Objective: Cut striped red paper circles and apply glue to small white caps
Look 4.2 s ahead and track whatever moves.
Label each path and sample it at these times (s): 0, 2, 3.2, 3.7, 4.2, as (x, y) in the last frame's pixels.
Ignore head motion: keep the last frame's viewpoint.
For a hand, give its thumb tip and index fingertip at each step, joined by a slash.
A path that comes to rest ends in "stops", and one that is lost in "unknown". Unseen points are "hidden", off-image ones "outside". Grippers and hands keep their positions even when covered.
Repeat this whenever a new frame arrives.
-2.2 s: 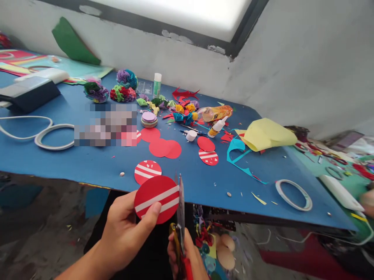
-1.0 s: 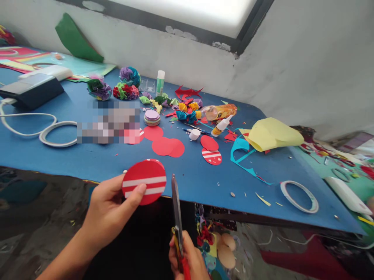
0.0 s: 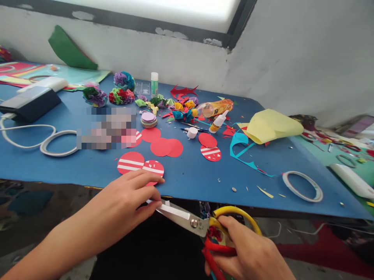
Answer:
scissors with red and yellow handles: (202, 226) (215, 232) hidden (267, 183) (265, 169)
left hand: (157, 199)/(156, 204) (139, 154)/(141, 155) (128, 154)/(129, 159) (159, 154)/(157, 145) (162, 147)/(161, 138)
right hand: (212, 246)/(217, 220) (239, 255)/(232, 226) unknown

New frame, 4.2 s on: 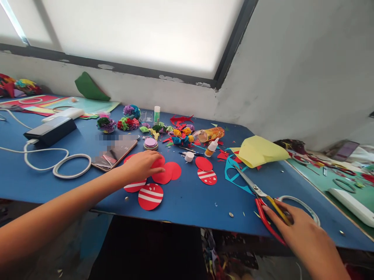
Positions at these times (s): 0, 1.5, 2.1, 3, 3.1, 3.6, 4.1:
red paper circle with white stripes: (203, 164) (203, 164) (203, 161) (202, 151) (204, 152) (188, 194) (192, 201)
bunch of plain red paper circles: (165, 171) (173, 145) (173, 151) stops
purple-topped stack of small paper circles: (151, 145) hidden (151, 143) (159, 156) stops
left hand: (164, 170)/(163, 161) (167, 138)/(169, 133) (157, 149)/(155, 138) (165, 163)/(169, 150) (172, 161)/(175, 150) (188, 175)/(185, 177) (191, 184)/(186, 183)
right hand: (273, 204)/(272, 203) (183, 140)/(182, 133) (203, 165)/(204, 158) (203, 155)/(203, 156) (206, 152)/(200, 157) (200, 185)/(193, 188) (204, 191)/(197, 197)

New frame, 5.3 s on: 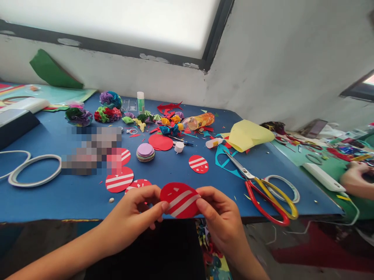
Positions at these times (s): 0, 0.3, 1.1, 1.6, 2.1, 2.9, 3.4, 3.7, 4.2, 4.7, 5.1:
scissors with red and yellow handles: (251, 177) (251, 177) (260, 177) (233, 205) (194, 245) (192, 245) (197, 246) (200, 245) (206, 246) (207, 247) (222, 247)
red paper circle with white stripes: (180, 201) (173, 216) (159, 202) (161, 209) (164, 209) (165, 208) (170, 208) (171, 215) (172, 215) (173, 216) (168, 200)
left hand: (170, 204)/(166, 210) (177, 207)/(171, 215) (167, 189)/(165, 189) (171, 198)/(167, 202) (172, 200)/(168, 202) (172, 199)/(168, 201) (177, 201)/(174, 206) (179, 207)/(177, 212) (181, 210)/(176, 214) (182, 210)/(175, 217) (175, 195)/(169, 195)
right hand: (196, 199)/(192, 196) (206, 201)/(199, 195) (260, 190)/(264, 188) unknown

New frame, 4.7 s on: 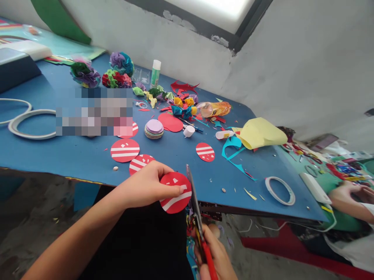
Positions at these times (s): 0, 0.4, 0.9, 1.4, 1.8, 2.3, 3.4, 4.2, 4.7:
scissors with red and yellow handles: (199, 224) (216, 227) (246, 230) (246, 229) (248, 227) (290, 190) (260, 163) (259, 176) (259, 176)
red paper circle with white stripes: (175, 193) (170, 178) (163, 173) stops
left hand: (187, 189)/(177, 194) (181, 174)/(172, 174) (183, 179)/(191, 178) (190, 187)/(193, 193) (197, 195)/(198, 197) (173, 124)/(164, 123) (174, 129)/(171, 130) (171, 135)/(171, 137) (173, 134)/(172, 137)
right hand: (184, 259)/(189, 233) (214, 262)/(220, 225) (237, 245)/(251, 222) (244, 241)/(250, 220) (246, 240)/(252, 214) (269, 199)/(269, 190) (249, 170)/(252, 171) (218, 133)/(218, 127) (226, 130)/(220, 120)

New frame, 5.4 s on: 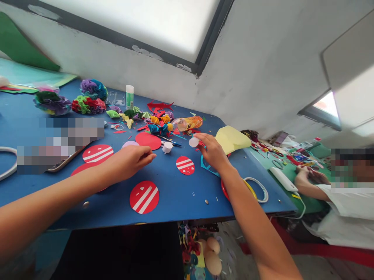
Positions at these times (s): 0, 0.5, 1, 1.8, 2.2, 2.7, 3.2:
left hand: (155, 156)/(146, 163) (153, 164)/(153, 167) (147, 160)/(156, 158) (152, 163)/(154, 167) (151, 163)/(158, 158) (157, 164)/(161, 158) (161, 160)/(168, 156)

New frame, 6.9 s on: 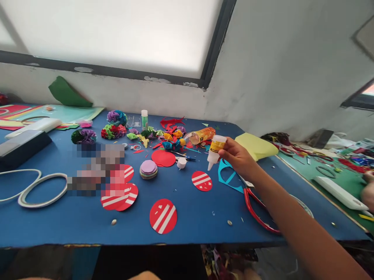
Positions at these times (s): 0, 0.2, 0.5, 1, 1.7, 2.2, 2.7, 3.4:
small white glue bottle with yellow label: (216, 149) (209, 150) (192, 169) (186, 165) (186, 165) (186, 166) (186, 165) (186, 173)
right hand: (219, 150)/(213, 144) (207, 154)/(202, 147) (187, 183)/(189, 167) (186, 175)/(185, 163) (187, 174)/(187, 162) (187, 173)/(187, 164) (186, 175)/(186, 163) (186, 176)/(184, 167)

